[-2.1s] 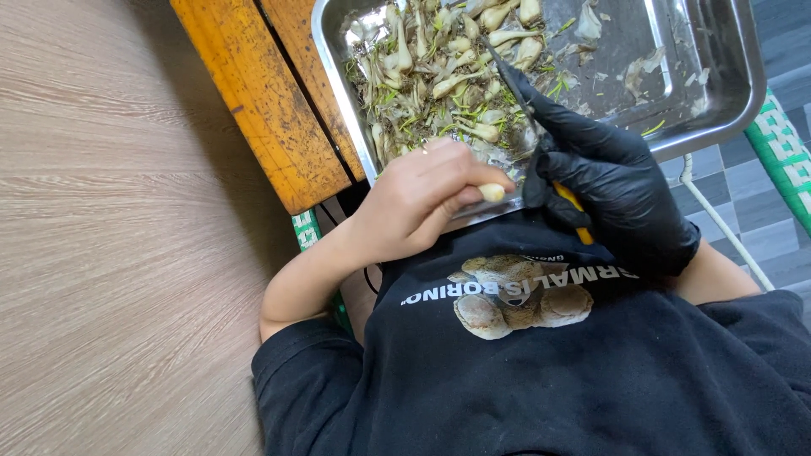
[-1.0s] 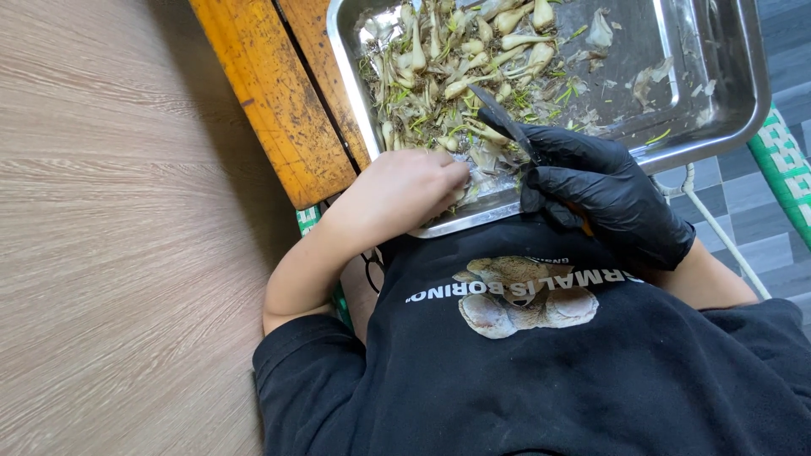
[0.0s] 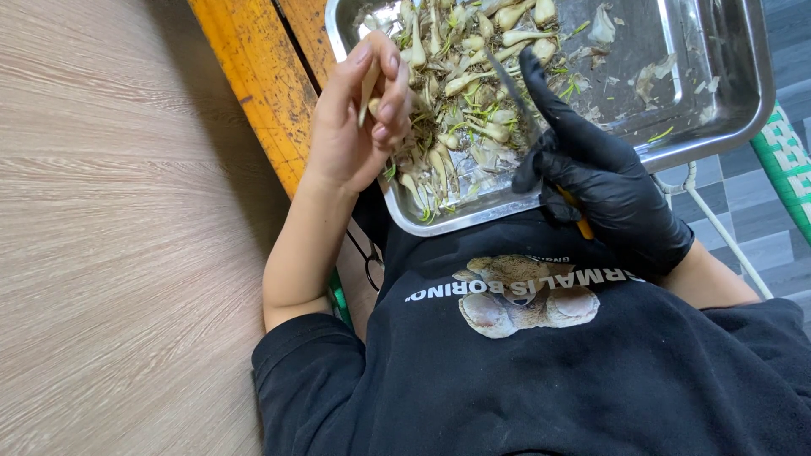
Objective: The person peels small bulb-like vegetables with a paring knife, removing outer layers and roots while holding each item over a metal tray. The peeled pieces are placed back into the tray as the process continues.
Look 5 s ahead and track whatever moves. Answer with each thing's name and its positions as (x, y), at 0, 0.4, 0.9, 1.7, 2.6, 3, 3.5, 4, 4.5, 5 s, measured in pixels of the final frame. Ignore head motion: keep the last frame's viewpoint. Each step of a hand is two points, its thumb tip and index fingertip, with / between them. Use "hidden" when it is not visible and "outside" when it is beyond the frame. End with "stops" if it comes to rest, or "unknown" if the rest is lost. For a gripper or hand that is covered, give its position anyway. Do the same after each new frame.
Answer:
yellow-handled paring knife: (540, 142) (538, 144) (530, 153) (524, 158) stops
left hand: (376, 53)/(393, 80) (350, 35)/(371, 71) (439, 121)/(435, 133) (404, 173)/(390, 178) (424, 178)/(398, 186) (427, 188)/(397, 186) (420, 183)/(392, 192) (409, 199)/(408, 199) (409, 194)/(399, 193) (420, 208)/(393, 194)
right hand: (537, 161)/(524, 78) (537, 163)/(522, 91) (533, 173)/(514, 124) (530, 180)/(511, 136) (528, 179)/(508, 131) (529, 180)/(506, 136) stops

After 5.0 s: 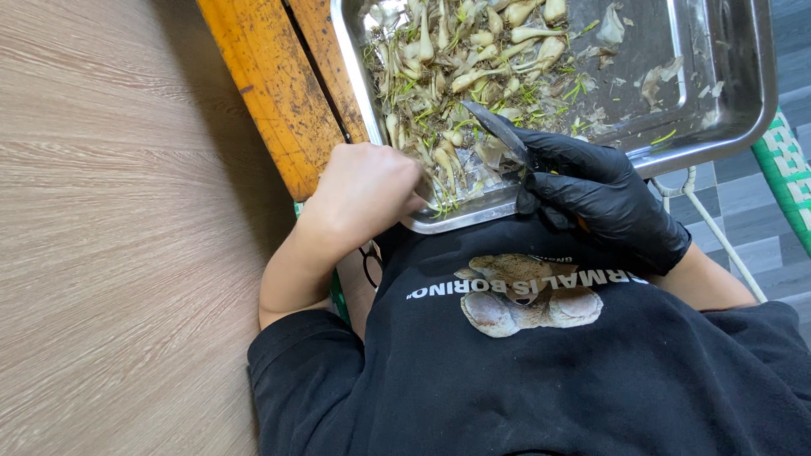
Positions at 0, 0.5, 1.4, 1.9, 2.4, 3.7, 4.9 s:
yellow-handled paring knife: (528, 160) (528, 161) (516, 179) (525, 188) (536, 183) (531, 176) (533, 167)
small peeled white bulb: hidden hidden hidden hidden (434, 146) (418, 130) (407, 120)
pale bulb with green-tipped stem: hidden (432, 186) (466, 142) (470, 150) (480, 143) (467, 114) (457, 81)
left hand: (422, 204)/(395, 190) (432, 183)/(407, 178) (461, 125)/(447, 138) (459, 124)/(449, 149) (480, 159)/(481, 145) (462, 126)/(467, 115) (449, 100)/(469, 74)
right hand: (533, 180)/(511, 137) (531, 183)/(510, 141) (522, 200)/(494, 130) (534, 213)/(513, 159) (537, 212)/(514, 142) (534, 201)/(503, 143) (529, 195)/(505, 126)

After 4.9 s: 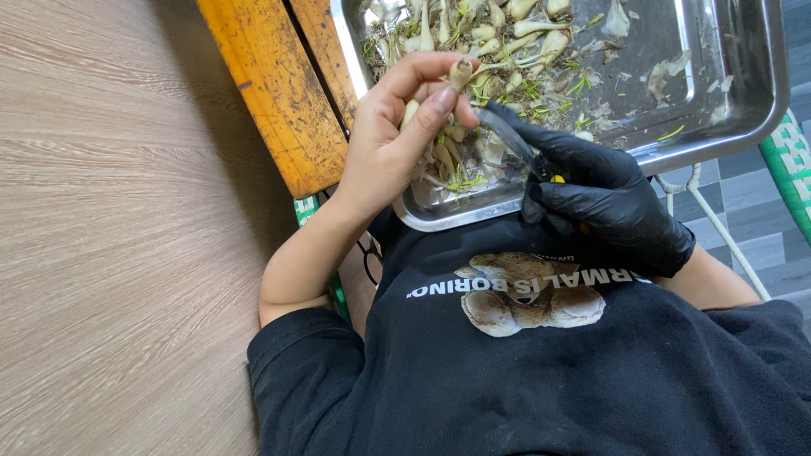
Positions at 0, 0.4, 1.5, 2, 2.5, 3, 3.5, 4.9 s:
yellow-handled paring knife: (537, 163) (518, 159) (533, 146) (522, 170) (518, 153) (504, 150) (521, 158) (517, 167)
small peeled white bulb: (409, 115) (435, 139) hidden hidden hidden hidden hidden hidden
pale bulb with green-tipped stem: (460, 75) (471, 97) (495, 148) (499, 139) hidden hidden hidden hidden
left hand: (452, 95)/(473, 68) (462, 127)/(490, 103) (497, 157)/(501, 149) (488, 150)/(484, 134) (488, 150)/(477, 143) (473, 133)/(472, 131) (484, 141)/(479, 128) (494, 145)/(482, 151)
right hand: (532, 191)/(509, 121) (510, 184)/(502, 85) (527, 171)/(514, 93) (515, 191)/(498, 102) (514, 176)/(495, 108) (500, 152)/(488, 127) (507, 171)/(486, 92) (517, 184)/(499, 127)

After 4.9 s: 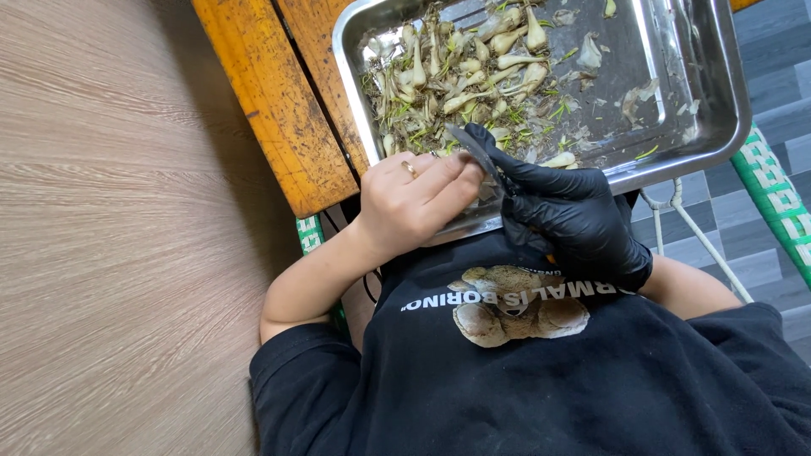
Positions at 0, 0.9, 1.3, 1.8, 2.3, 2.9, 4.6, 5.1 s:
yellow-handled paring knife: (503, 187) (514, 184) (504, 189) (505, 183) (517, 176) (504, 177) (542, 144) (539, 146)
small peeled white bulb: hidden (430, 179) (437, 187) (425, 172) (412, 156) (425, 168) hidden hidden
pale bulb with green-tipped stem: hidden (478, 148) (484, 155) (456, 148) (428, 140) (444, 153) hidden hidden
left hand: (480, 168)/(470, 173) (477, 163)/(488, 155) (471, 167)/(487, 167) (486, 170)/(480, 161) (456, 136)/(447, 134) (472, 154)/(484, 143) unknown
right hand: (504, 203)/(486, 152) (511, 183)/(503, 100) (498, 205)/(485, 133) (508, 196)/(488, 135) (514, 184)/(500, 104) (501, 195)/(495, 150) (540, 156)/(495, 109) (534, 158)/(491, 113)

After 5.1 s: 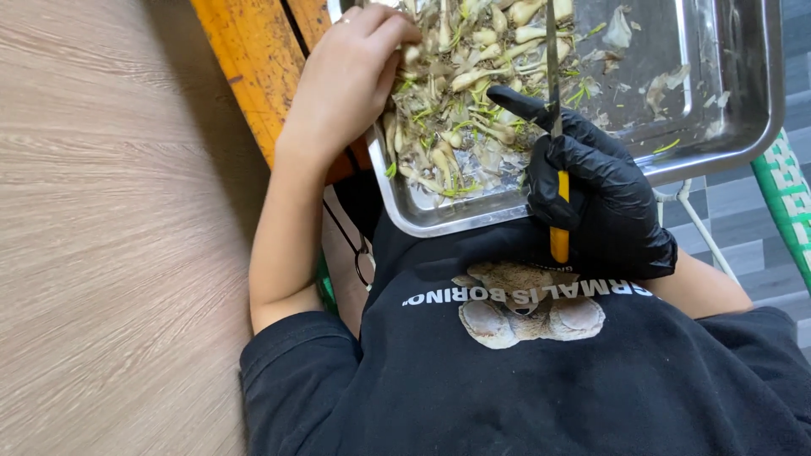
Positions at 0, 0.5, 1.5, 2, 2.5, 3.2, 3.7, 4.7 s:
yellow-handled paring knife: (556, 132) (561, 132) (553, 137) (549, 138) (549, 139) (547, 140) (531, 187) (527, 170)
pale bulb with long curved stem: hidden hidden hidden hidden (453, 73) (473, 91) (501, 119) (501, 120)
left hand: (397, 48)/(412, 39) (401, 53)/(402, 37) (431, 88)/(443, 68) (427, 83)/(434, 71) (436, 78)/(452, 60) (471, 96)/(467, 90) (495, 136)/(500, 133) (489, 124)/(503, 137)
right hand: (550, 145)/(505, 92) (554, 142)/(508, 93) (547, 148)/(501, 98) (544, 150)/(500, 100) (542, 151)/(497, 104) (541, 157)/(506, 98) (521, 183)/(509, 136) (527, 188)/(505, 115)

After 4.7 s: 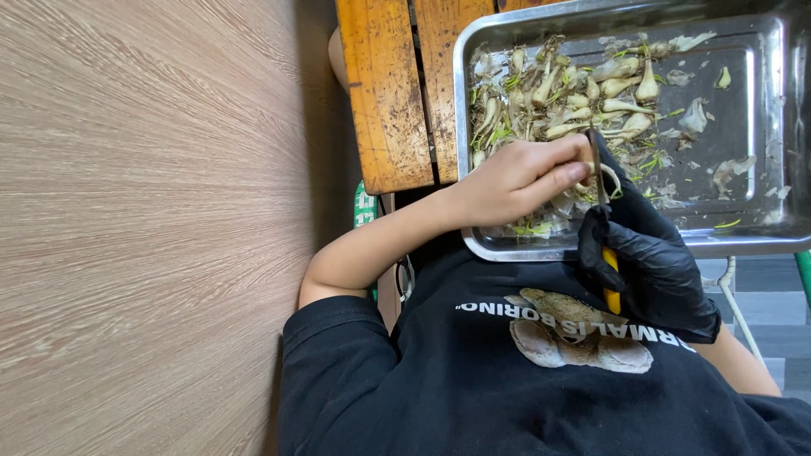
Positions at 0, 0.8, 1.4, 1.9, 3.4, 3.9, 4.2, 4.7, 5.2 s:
yellow-handled paring knife: (603, 215) (616, 218) (618, 221) (623, 222) (616, 216) (625, 214) (616, 216) stops
pale bulb with long curved stem: (588, 168) (592, 188) (606, 190) (605, 194) (603, 188) (590, 166) (583, 157) (574, 141) (583, 141)
left hand: (578, 169)/(584, 184) (580, 184)/(569, 196) (594, 192)/(596, 197) (593, 196)/(600, 197) (597, 191)/(596, 194) (584, 168)/(601, 166) (582, 163)/(594, 158) (582, 153)/(586, 145) (575, 146)/(588, 142)
right hand: (602, 230)/(592, 165) (611, 226)/(593, 145) (615, 235)/(598, 160) (626, 234)/(596, 150) (612, 226)/(598, 162) (620, 231)/(613, 144) (616, 231)/(604, 147) (614, 231)/(592, 160) (612, 229)/(585, 154)

